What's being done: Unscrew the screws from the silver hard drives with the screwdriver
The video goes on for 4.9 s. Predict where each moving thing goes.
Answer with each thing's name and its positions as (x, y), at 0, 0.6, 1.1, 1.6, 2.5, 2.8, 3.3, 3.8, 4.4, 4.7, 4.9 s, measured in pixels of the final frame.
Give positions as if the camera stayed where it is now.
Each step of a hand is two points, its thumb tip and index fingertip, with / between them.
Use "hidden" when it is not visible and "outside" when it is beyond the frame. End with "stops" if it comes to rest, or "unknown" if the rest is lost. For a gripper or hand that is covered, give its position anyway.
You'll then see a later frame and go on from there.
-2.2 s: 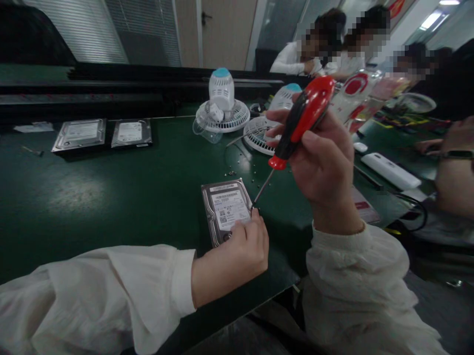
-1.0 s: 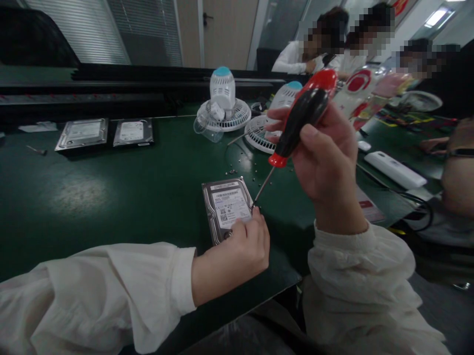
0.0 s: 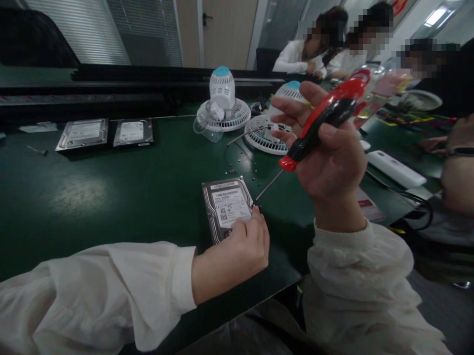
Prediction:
right hand: (315, 127)/(310, 91) (307, 120)/(313, 104) (309, 132)/(291, 104) (315, 129)/(298, 100) (316, 124)/(310, 106) (320, 117)/(309, 106) (316, 120)/(314, 101) (324, 120)/(315, 95) (318, 118)/(319, 106) (321, 120)/(312, 94) (308, 122)/(312, 106)

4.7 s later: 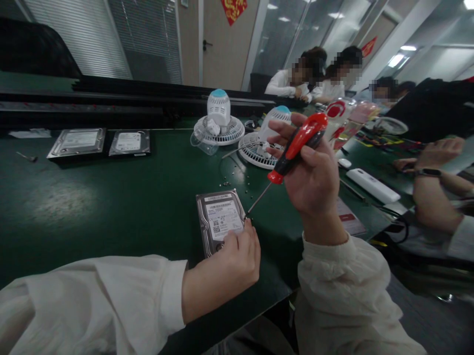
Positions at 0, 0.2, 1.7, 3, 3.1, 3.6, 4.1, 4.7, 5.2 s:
red and black screwdriver: (290, 155) (293, 157) (296, 155) (273, 153) (282, 155) (286, 155) (281, 151) stops
right hand: (302, 146)/(295, 123) (291, 147)/(295, 132) (304, 148)/(308, 115) (291, 130)/(294, 97) (292, 132)/(300, 102) (315, 125)/(309, 96) (307, 125)/(305, 95) (294, 132)/(303, 102) (297, 134)/(306, 98)

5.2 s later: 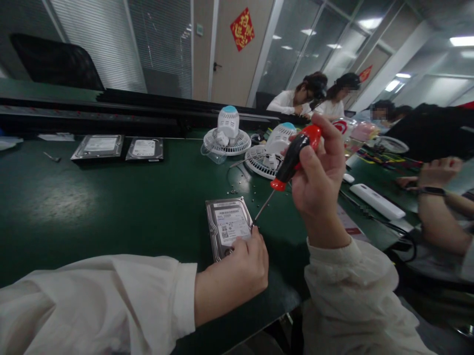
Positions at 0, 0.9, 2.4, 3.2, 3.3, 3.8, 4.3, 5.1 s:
right hand: (307, 149)/(314, 119) (313, 146)/(326, 129) (320, 152)/(324, 130) (318, 151)/(329, 129) (323, 152)/(324, 125) (316, 153)/(319, 121) (313, 157)/(324, 123) (302, 161)/(329, 122)

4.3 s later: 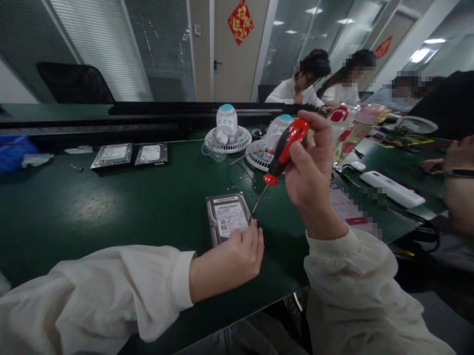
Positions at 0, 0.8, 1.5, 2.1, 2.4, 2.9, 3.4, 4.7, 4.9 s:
right hand: (294, 149)/(303, 114) (284, 153)/(306, 113) (298, 153)/(302, 113) (291, 157)/(313, 114) (307, 148)/(308, 109) (291, 153)/(307, 111) unknown

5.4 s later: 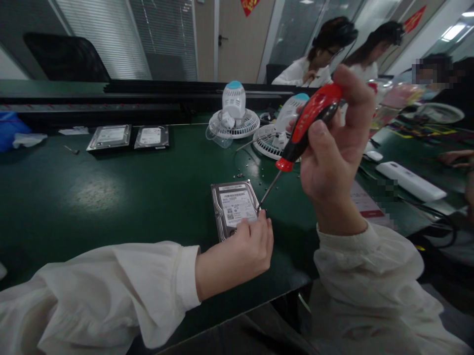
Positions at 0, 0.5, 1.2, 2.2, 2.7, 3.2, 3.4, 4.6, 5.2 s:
right hand: (315, 137)/(346, 75) (306, 136)/(348, 79) (315, 134)/(351, 74) (309, 136)/(352, 74) (310, 136)/(346, 73) (309, 137)/(348, 77) (305, 138)/(349, 81) (304, 137)/(343, 78) (325, 126)/(349, 81)

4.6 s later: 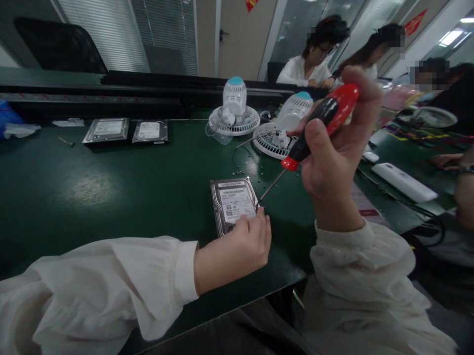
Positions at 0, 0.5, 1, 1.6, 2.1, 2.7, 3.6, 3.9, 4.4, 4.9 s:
red and black screwdriver: (309, 136) (309, 137) (307, 134) (302, 132) (306, 131) (299, 144) (290, 203) stops
left hand: (262, 238)/(269, 217) (262, 238)/(270, 217) (261, 238)/(270, 217) (262, 238)/(269, 216) (261, 237)/(268, 217) (263, 253)/(269, 228) (258, 265)/(267, 240) stops
right hand: (305, 134)/(346, 75) (327, 123)/(352, 79) (341, 120)/(350, 82) (317, 120)/(337, 70) (327, 118)/(348, 67) (288, 153)/(309, 134) (271, 190)/(269, 191) (260, 181)/(259, 182) (259, 180)/(260, 185) (268, 202)/(270, 202)

